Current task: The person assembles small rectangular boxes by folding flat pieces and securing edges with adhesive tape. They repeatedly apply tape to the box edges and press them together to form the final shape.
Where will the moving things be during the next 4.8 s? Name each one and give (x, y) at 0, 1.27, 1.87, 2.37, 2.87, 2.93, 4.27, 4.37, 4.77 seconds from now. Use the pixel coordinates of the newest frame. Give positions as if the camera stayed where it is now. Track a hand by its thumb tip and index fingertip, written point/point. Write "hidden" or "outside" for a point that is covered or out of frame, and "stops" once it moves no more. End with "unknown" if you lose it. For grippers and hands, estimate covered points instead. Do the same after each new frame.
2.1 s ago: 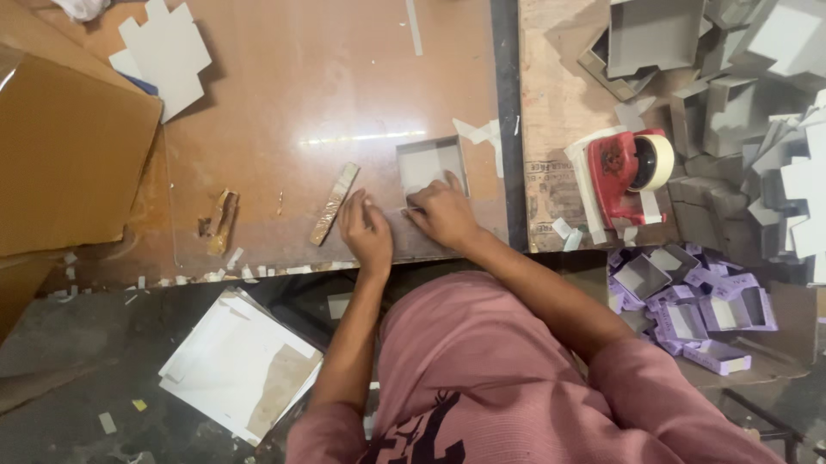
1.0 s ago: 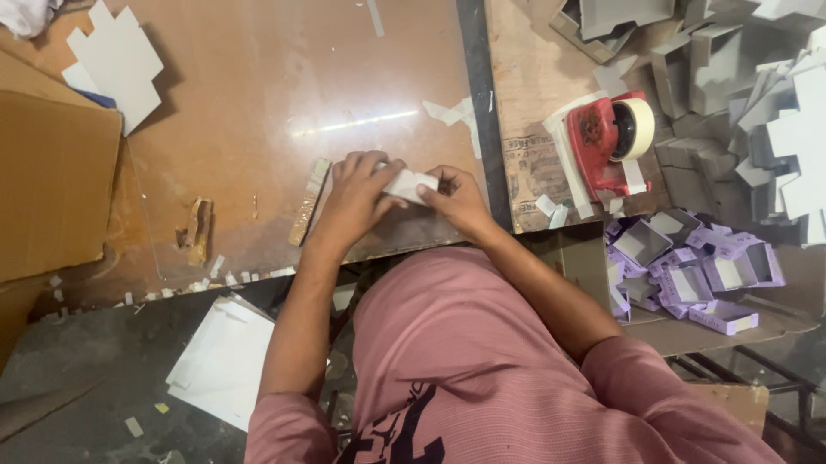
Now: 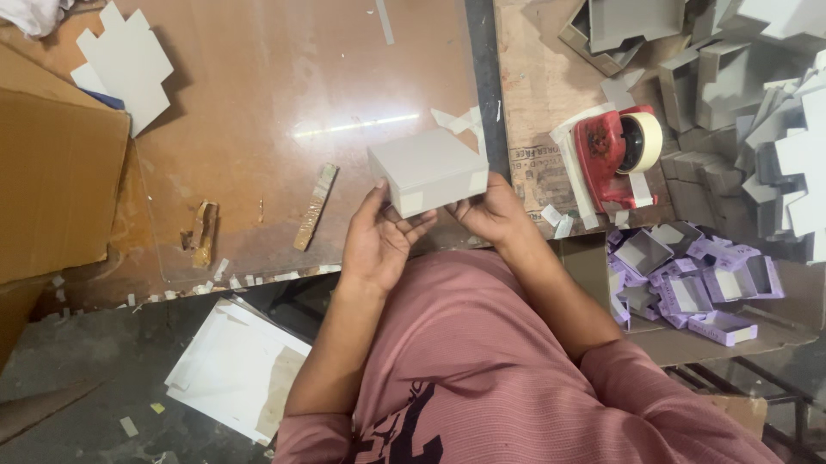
grey cardboard box: (427, 171) (668, 275) stops
grey cardboard box blank: (805, 161) outside (516, 146) (409, 160) (418, 158) (419, 169) (458, 149) (461, 150) (470, 147)
left hand: (378, 185)/(405, 183) (471, 184)/(476, 192) (431, 154)/(439, 134) (378, 166)/(371, 151) (398, 151)/(392, 131) (401, 158)/(401, 143) (456, 170)/(464, 127) stops
right hand: (468, 164)/(453, 159) (787, 172)/outside (488, 229)/(473, 205) (439, 162)/(447, 120) (453, 172)/(444, 148) (456, 178)/(447, 152) (453, 158)/(454, 129) stops

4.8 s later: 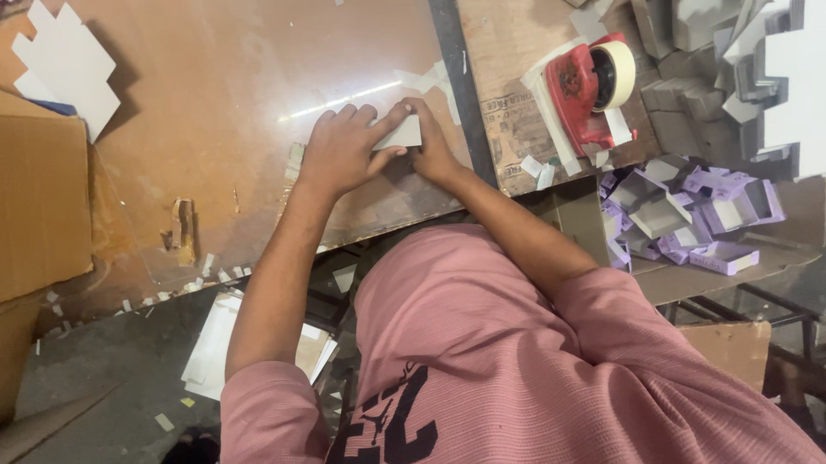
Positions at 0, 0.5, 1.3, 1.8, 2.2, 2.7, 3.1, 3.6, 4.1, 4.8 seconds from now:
grey cardboard box blank: (396, 134) (409, 129) (417, 128) (431, 130) (429, 134) (423, 137) (420, 140) (418, 136) (416, 134) (408, 137)
short piece of tape: hidden hidden (607, 147) (624, 99) (633, 124) (634, 145) (556, 120) (441, 85) (423, 90) (452, 104)
left hand: (403, 152)/(404, 105) (415, 148)/(416, 103) (418, 148)/(417, 106) (429, 150)/(429, 108) (429, 152)/(427, 111) (426, 156)/(424, 113) (423, 158)/(422, 116) (425, 157)/(425, 114) (425, 156)/(427, 114) (420, 155)/(414, 112)
right hand: (403, 140)/(400, 101) (635, 125)/(635, 134) (603, 169)/(607, 173) (586, 140)/(635, 110) (590, 146)/(635, 122) (604, 164)/(632, 148) (520, 187)/(550, 150) (442, 134)/(446, 79) (433, 138)/(432, 82) (432, 133)/(455, 103)

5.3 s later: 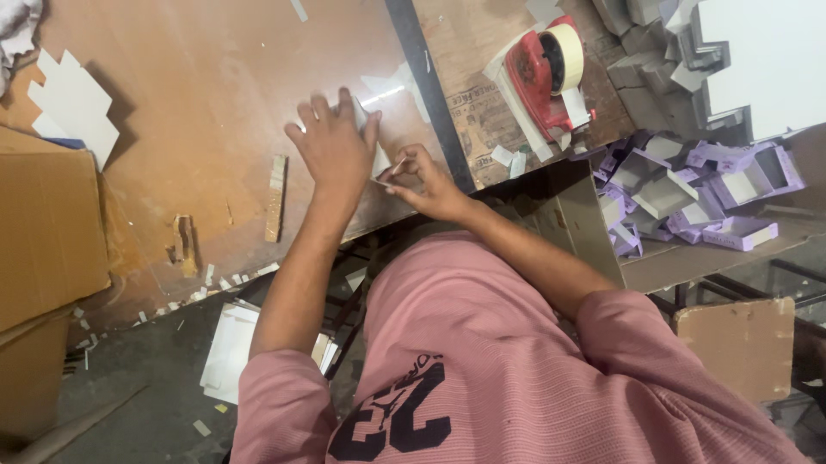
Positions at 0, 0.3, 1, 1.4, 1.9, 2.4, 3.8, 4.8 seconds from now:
grey cardboard box blank: (374, 144) (377, 157) (379, 155) (381, 155) (385, 160) (381, 160) (383, 157) (386, 142)
short piece of tape: (416, 121) (404, 137) (393, 128) (393, 142) (393, 158) (388, 157) hidden hidden
left hand: (377, 117)/(347, 88) (377, 139)/(362, 153) (379, 133)/(366, 153) (381, 134)/(367, 153) (381, 133)/(366, 153) (378, 131)/(366, 150) (383, 131)/(369, 150) (391, 163)/(375, 121)
right hand: (392, 190)/(398, 157) (394, 164)/(401, 138) (381, 156)/(384, 126) (392, 142)/(391, 115) (394, 162)/(399, 115) (385, 163)/(393, 121) (387, 156)/(383, 150) (409, 156)/(393, 125)

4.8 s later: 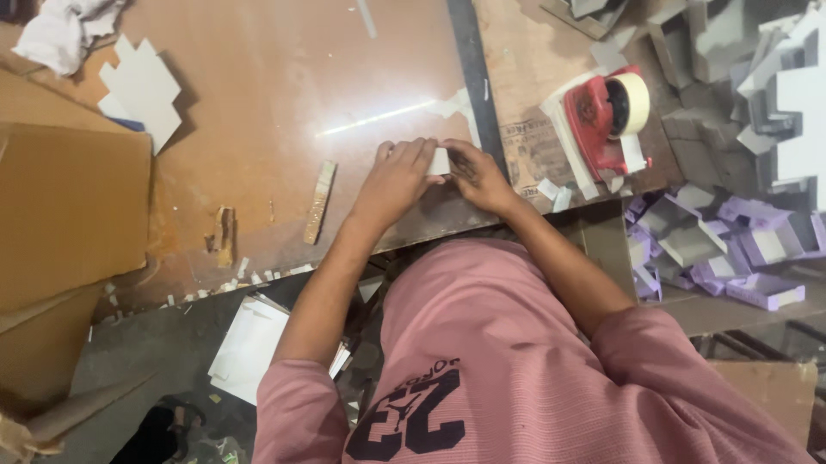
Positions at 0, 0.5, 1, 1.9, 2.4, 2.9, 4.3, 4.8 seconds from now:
short piece of tape: hidden hidden hidden (645, 185) (670, 207) (691, 123) (615, 188) (472, 106)
right hand: (454, 178)/(444, 147) (456, 177)/(444, 145) (623, 147)/(648, 134) (644, 189)/(646, 196) (663, 208)/(679, 202) (641, 158)/(701, 126) (546, 213)/(609, 181) (456, 160)/(470, 112)

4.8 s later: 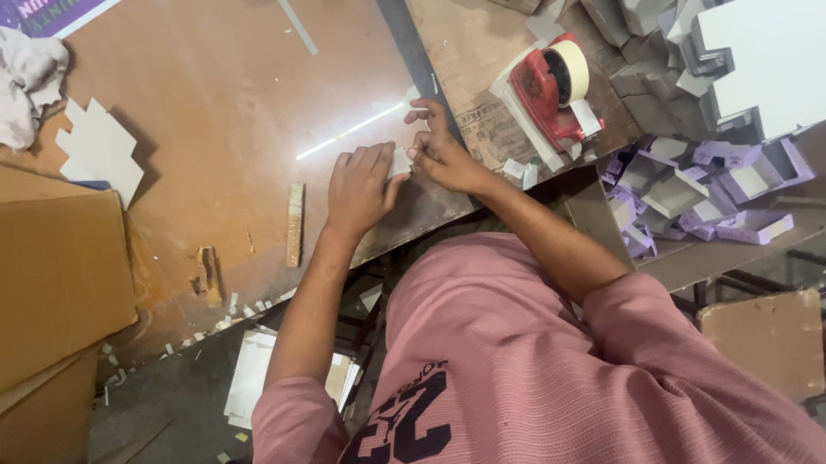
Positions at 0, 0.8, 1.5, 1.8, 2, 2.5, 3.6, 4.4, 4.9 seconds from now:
grey cardboard box blank: (399, 162) (397, 157) (381, 185) (384, 184) (393, 186) (396, 189) (401, 194) (380, 170) (460, 167)
short piece of tape: (413, 97) (412, 98) hidden hidden hidden hidden (406, 187) hidden hidden
left hand: (405, 176)/(390, 142) (406, 176)/(391, 140) (376, 151)/(351, 162) (371, 145)/(347, 158) (394, 158)/(380, 168) (396, 159)/(382, 181) (396, 160)/(382, 182) (401, 177)/(384, 194) (384, 190)/(371, 177)
right hand: (409, 153)/(412, 103) (402, 152)/(406, 107) (416, 212)/(409, 153) (408, 196)/(397, 150) (408, 194)/(396, 150) (411, 192)/(404, 154) (403, 200)/(403, 180) (419, 182)/(412, 152) (500, 200)/(523, 133)

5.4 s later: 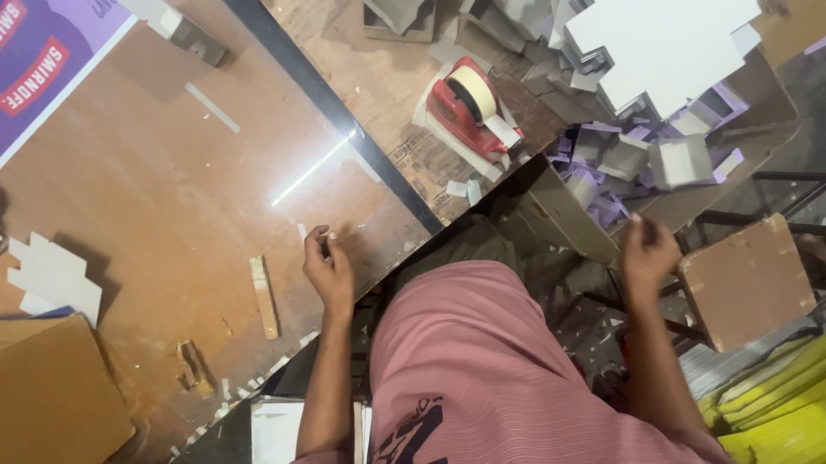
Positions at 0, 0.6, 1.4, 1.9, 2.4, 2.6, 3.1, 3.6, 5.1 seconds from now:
grey cardboard box blank: (665, 45) (654, 47) (426, 162) (331, 228) (304, 227) (314, 213) (319, 215) (322, 214) (328, 214)
left hand: (331, 235)/(328, 228) (335, 248)/(337, 246) (272, 223)/(320, 190) (304, 242)/(292, 226) (295, 232)/(288, 212) (308, 232)/(316, 199) (312, 233)/(321, 202) (313, 231)/(321, 202) (317, 228)/(324, 204)
right hand: (638, 210)/(644, 210) (621, 101)/(652, 53) (495, 231)/(495, 227) (367, 212)/(351, 165) (344, 206)/(320, 187) (349, 211)/(318, 190) (352, 217)/(319, 195) (352, 215)/(319, 193) (527, 148)/(537, 149)

